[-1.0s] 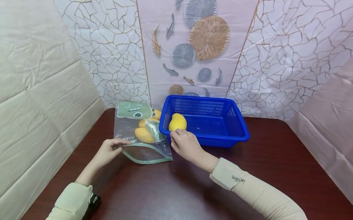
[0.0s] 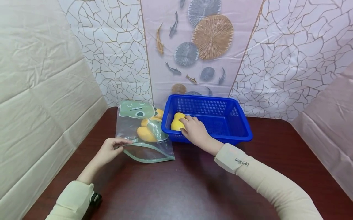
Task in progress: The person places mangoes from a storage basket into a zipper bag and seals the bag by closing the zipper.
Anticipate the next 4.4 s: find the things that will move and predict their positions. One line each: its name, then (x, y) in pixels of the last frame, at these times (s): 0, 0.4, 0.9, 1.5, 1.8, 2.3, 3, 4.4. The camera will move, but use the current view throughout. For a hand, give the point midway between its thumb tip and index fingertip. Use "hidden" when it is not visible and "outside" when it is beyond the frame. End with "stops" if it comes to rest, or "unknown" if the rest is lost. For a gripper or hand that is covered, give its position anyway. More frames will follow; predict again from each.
yellow mango: (179, 122) (179, 122) (179, 122) (177, 122) (177, 122) (176, 122) (181, 120) (185, 114)
right hand: (183, 124) (183, 122) (180, 123) (178, 123) (178, 122) (177, 122) (182, 124) (186, 117)

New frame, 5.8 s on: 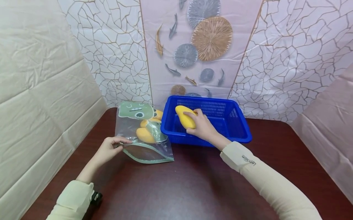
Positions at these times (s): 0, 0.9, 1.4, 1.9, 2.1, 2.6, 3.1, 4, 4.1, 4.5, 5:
yellow mango: (186, 117) (189, 123) (183, 130) (174, 141) (170, 146) (161, 160) (159, 168) (155, 166) (154, 166) (150, 160) (149, 154)
right hand: (189, 121) (193, 127) (187, 135) (178, 149) (175, 155) (166, 170) (163, 176) (161, 173) (161, 174) (154, 170) (151, 163)

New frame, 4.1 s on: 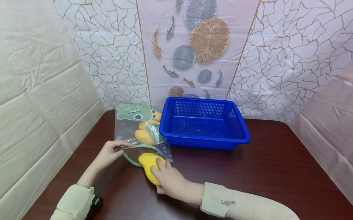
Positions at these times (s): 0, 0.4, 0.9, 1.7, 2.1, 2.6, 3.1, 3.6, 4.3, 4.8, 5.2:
yellow mango: (153, 167) (149, 163) (147, 156) (144, 146) (140, 141) (137, 134) (135, 132) stops
left hand: (132, 147) (132, 148) (132, 148) (133, 148) (133, 147) (132, 146) (129, 144) (127, 147) (123, 150) (117, 152) (115, 149)
right hand: (159, 176) (153, 172) (149, 165) (144, 154) (140, 149) (139, 147) (137, 143) (139, 146) (138, 160) (135, 165) (132, 168)

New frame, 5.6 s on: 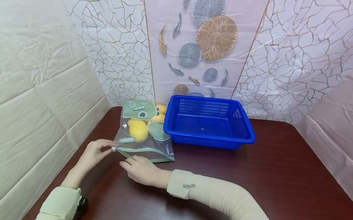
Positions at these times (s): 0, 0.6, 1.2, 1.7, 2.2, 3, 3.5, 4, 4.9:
yellow mango: (138, 130) (138, 130) (138, 130) (138, 130) (138, 130) (138, 130) (138, 130) (135, 129) (130, 128)
clear zipper bag with green cartoon print: (145, 131) (145, 130) (146, 129) (147, 129) (147, 130) (146, 129) (145, 129) (142, 127) (137, 127)
left hand: (120, 147) (122, 143) (126, 141) (130, 140) (132, 139) (121, 144) (115, 144) (104, 144) (93, 146)
right hand: (129, 165) (127, 146) (128, 144) (132, 141) (134, 140) (132, 144) (131, 145) (136, 146) (145, 150)

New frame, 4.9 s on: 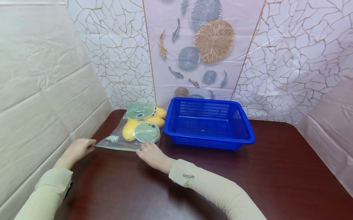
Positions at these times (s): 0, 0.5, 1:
right hand: (146, 151) (151, 152) (154, 160)

